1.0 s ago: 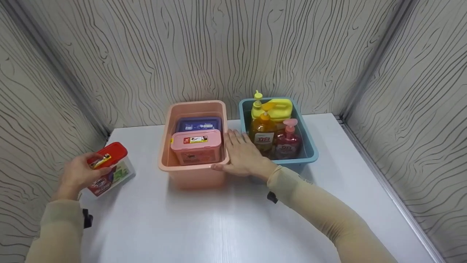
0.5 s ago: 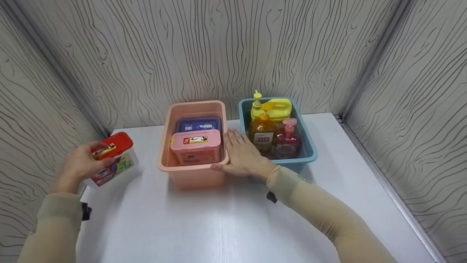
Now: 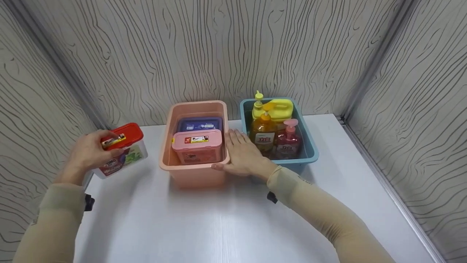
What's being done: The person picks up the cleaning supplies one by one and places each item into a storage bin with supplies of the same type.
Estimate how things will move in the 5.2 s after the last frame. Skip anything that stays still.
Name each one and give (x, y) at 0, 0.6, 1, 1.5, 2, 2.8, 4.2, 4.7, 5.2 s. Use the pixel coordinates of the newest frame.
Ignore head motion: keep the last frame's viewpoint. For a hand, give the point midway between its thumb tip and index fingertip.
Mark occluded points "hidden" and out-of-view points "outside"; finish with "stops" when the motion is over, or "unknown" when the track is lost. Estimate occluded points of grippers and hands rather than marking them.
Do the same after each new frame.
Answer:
red-lidded laundry pod box: (120, 150) (123, 142) (128, 137) (135, 131) (144, 130) (167, 129) (200, 138) (200, 143) (200, 146)
left hand: (126, 150) (129, 143) (132, 137) (140, 131) (150, 130) (172, 132) (204, 142) (204, 147) (203, 152)

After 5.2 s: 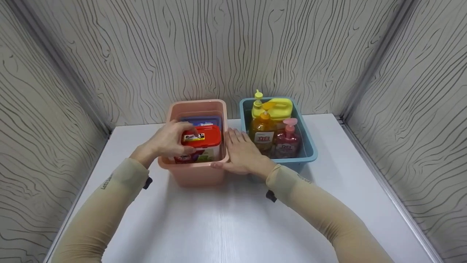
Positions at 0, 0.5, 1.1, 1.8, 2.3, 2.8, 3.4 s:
red-lidded laundry pod box: (199, 145) (201, 147) (202, 149) (202, 152) (202, 153) stops
left hand: (203, 150) (206, 154) (207, 156) (207, 160) (208, 161) (209, 153) (208, 154)

